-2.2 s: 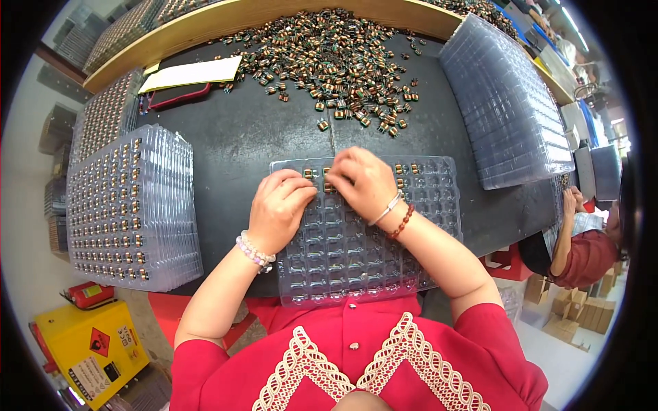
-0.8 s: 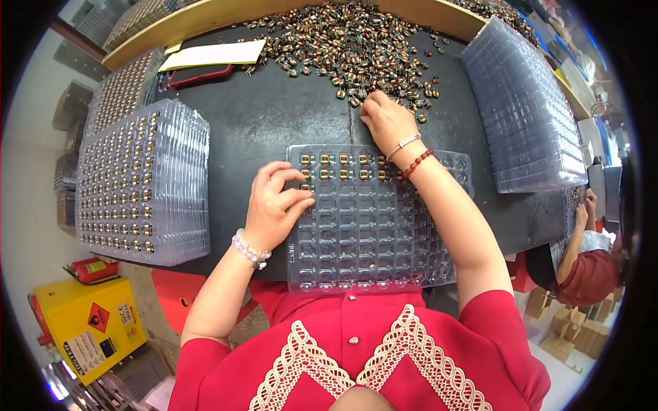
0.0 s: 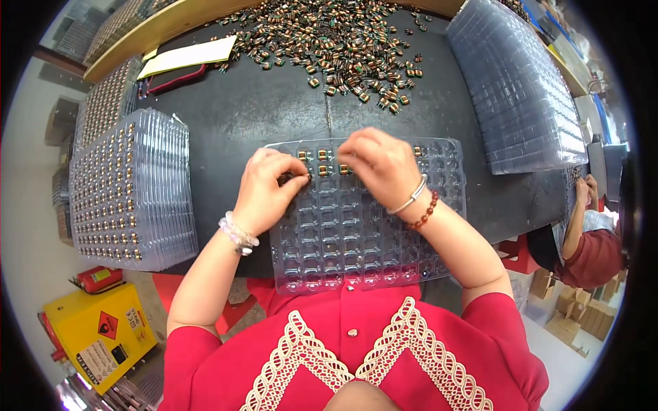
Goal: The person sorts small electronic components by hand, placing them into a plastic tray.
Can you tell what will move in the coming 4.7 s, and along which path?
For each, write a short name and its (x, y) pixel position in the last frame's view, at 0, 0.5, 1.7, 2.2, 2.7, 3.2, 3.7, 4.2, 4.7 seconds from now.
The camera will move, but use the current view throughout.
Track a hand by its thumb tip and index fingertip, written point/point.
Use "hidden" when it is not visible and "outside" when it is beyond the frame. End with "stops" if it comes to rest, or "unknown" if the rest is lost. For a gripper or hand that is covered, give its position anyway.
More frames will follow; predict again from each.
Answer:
small copper coil: (340, 156) (326, 184) (323, 178) stops
small copper coil: hidden hidden (329, 97) (341, 161) (345, 175) stops
small copper coil: hidden hidden (369, 116) (363, 160) (365, 173) stops
small copper coil: hidden hidden hidden hidden hidden (323, 105) (388, 176) (377, 178) (377, 178)
small copper coil: hidden hidden hidden hidden hidden (355, 110) (388, 104) (393, 154) (396, 182)
small copper coil: hidden hidden hidden hidden hidden hidden hidden (305, 97) (292, 103)
handful of small copper coils: hidden (373, 81) (357, 109) (368, 113) stops
left hand: (301, 178)/(297, 171) (310, 118)/(308, 94) (324, 101)/(326, 90) (339, 172)/(338, 149) (336, 171)/(338, 165) (315, 112)/(318, 106) (377, 180)/(379, 173) (303, 105)/(306, 92) (295, 108)/(297, 97)
right hand: (344, 158)/(347, 153) (335, 181)/(336, 172) (377, 122)/(370, 109) (371, 164)/(366, 154) (373, 174)/(370, 165) (366, 123)/(362, 111) (399, 109)/(396, 101) (400, 159)/(399, 152) (403, 186)/(404, 178)

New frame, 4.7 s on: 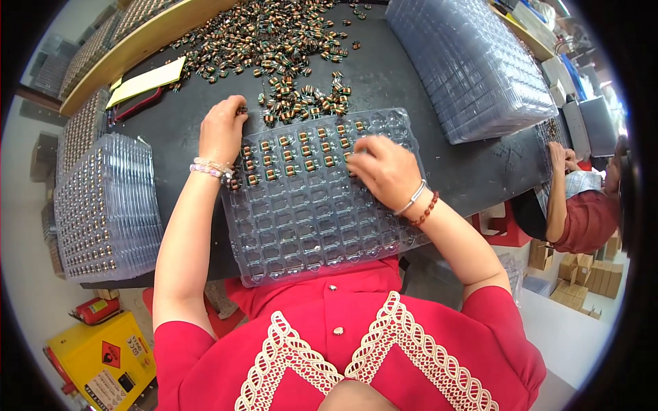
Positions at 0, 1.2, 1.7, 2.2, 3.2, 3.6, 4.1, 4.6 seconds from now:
small copper coil: (351, 170) (336, 177) hidden hidden hidden (334, 177) stops
small copper coil: (243, 110) (287, 161) (290, 169) (275, 182) (296, 183) stops
small copper coil: hidden hidden (296, 168) (310, 169) (315, 181) stops
handful of small copper coils: (302, 102) (302, 102) (302, 102) (302, 102) (302, 102) (308, 101) (295, 104) (304, 140)
left hand: (243, 114)/(244, 104) (290, 170)/(290, 152) (293, 177)/(295, 159) (274, 170)/(281, 165) (297, 188)/(291, 183) (278, 128)/(279, 90) (291, 118)/(291, 94) (269, 154)/(265, 148)
right hand: (354, 171)/(353, 163) (344, 171)/(336, 165) (306, 173)/(302, 160) (322, 169)/(312, 157) (321, 180)/(331, 175) (347, 112)/(334, 80) (302, 110)/(290, 98) (322, 145)/(323, 137)

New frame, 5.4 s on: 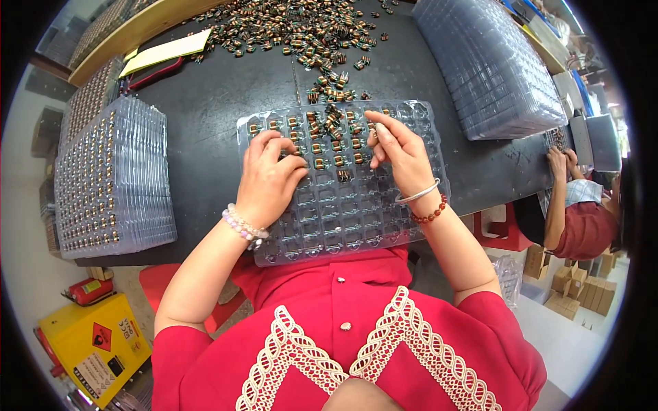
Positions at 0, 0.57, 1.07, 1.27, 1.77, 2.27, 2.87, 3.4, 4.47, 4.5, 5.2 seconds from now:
small copper coil: (373, 125) (354, 133) (281, 171) (279, 169) hidden hidden (279, 169) hidden hidden hidden hidden
small copper coil: hidden (310, 113) (262, 173) (262, 171) hidden hidden hidden (259, 174) hidden hidden hidden
small copper coil: hidden hidden hidden hidden (312, 138) (296, 175) (300, 182) stops
small copper coil: hidden hidden hidden hidden hidden hidden (311, 95) (328, 176) hidden hidden hidden
left hand: (302, 170)/(300, 164) (304, 119)/(306, 108) (259, 172)/(255, 166) (257, 170)/(255, 164) (307, 140)/(308, 127) (290, 178)/(288, 171) (307, 96)/(302, 88) (323, 181)/(326, 175) (336, 175)/(337, 173) (336, 176)/(337, 173) (324, 127)/(326, 119)
right hand: (377, 128)/(363, 118) (361, 137)/(350, 131) (281, 175)/(289, 165) (281, 168)/(288, 164) (333, 145)/(325, 132) (342, 129)/(330, 119) (337, 141)/(333, 130) (362, 146)/(354, 136) (358, 135)/(349, 130) (356, 138)/(349, 131) (369, 157)/(367, 150)

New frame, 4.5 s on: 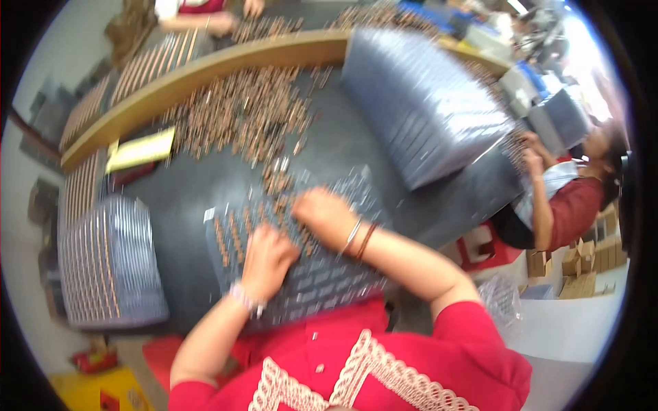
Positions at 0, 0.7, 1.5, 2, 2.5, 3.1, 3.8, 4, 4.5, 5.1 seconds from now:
small copper coil: hidden hidden (261, 216) (267, 276) stops
left hand: (292, 254)/(292, 251) (276, 212)/(276, 205) (260, 225)/(258, 214) (268, 281)/(269, 273) (270, 265)/(273, 263) (282, 209)/(283, 200) (283, 200)/(283, 193) (285, 201)/(286, 197) (294, 228)/(294, 219) (231, 271)/(231, 258)
right hand: (305, 216)/(298, 212) (318, 232)/(316, 226) (297, 219)/(290, 208) (300, 222)/(290, 216) (312, 220)/(308, 214) (270, 264)/(266, 259) (267, 266)/(264, 262) (256, 267)/(254, 261) (312, 190)/(307, 183) (289, 178)/(293, 174)

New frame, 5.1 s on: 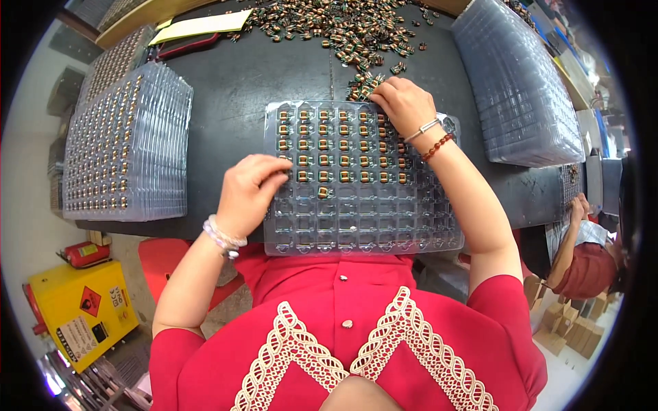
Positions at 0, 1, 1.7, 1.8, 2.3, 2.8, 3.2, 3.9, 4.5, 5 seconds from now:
pale yellow paper strip: (202, 26) (202, 26) (202, 26) (202, 26) (202, 26) (202, 26) (180, 24) (177, 55) stops
phone in red case: (188, 45) (188, 45) (188, 45) (188, 45) (188, 45) (188, 45) (166, 46) (163, 55) (160, 62) (160, 62)
pile of small copper coils: (337, 23) (337, 23) (337, 23) (337, 23) (337, 23) (341, 21) (335, 21) (334, 23) (337, 24) (334, 37)
left hand: (280, 175)/(287, 161) (272, 163)/(276, 158) (284, 134)/(289, 127) (305, 110)/(309, 97) (361, 84)/(359, 62) (303, 31)/(286, 15) (217, 33)/(222, 24) (202, 59)/(205, 41) (242, 6)/(233, 10) outside/(255, 2)
right hand: (375, 95)/(379, 93) (303, 202)/(305, 194) (320, 183)/(320, 174) (360, 124)/(358, 108) (377, 76)/(377, 59) (388, 28)/(396, 22) (394, 31)/(402, 22) (392, 41)/(399, 26) (412, 26)/(421, 18) outside/(401, 6)

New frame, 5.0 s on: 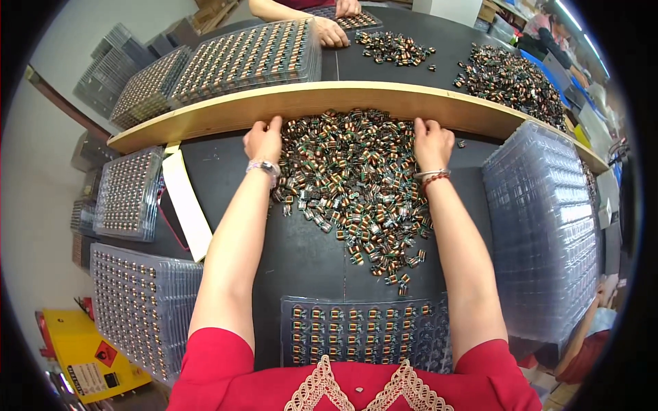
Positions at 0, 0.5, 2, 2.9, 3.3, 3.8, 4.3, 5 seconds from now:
pile of small copper coils: (353, 180) (352, 192) (357, 212) (370, 224) (366, 222) (358, 227) (356, 234) (357, 267)
left hand: (277, 119)/(266, 125) (326, 145)/(325, 142) (344, 131)/(335, 124) (365, 160)/(365, 153) (368, 150)/(371, 148) (335, 196)/(326, 176) (334, 215)/(322, 213) (362, 376)/(352, 372)
right hand: (417, 121)/(426, 124) (359, 164)/(364, 149) (368, 125)/(374, 121) (427, 145)/(428, 137) (413, 139)/(409, 133) (372, 227)/(380, 190) (362, 247)/(361, 214) (373, 326)/(377, 315)

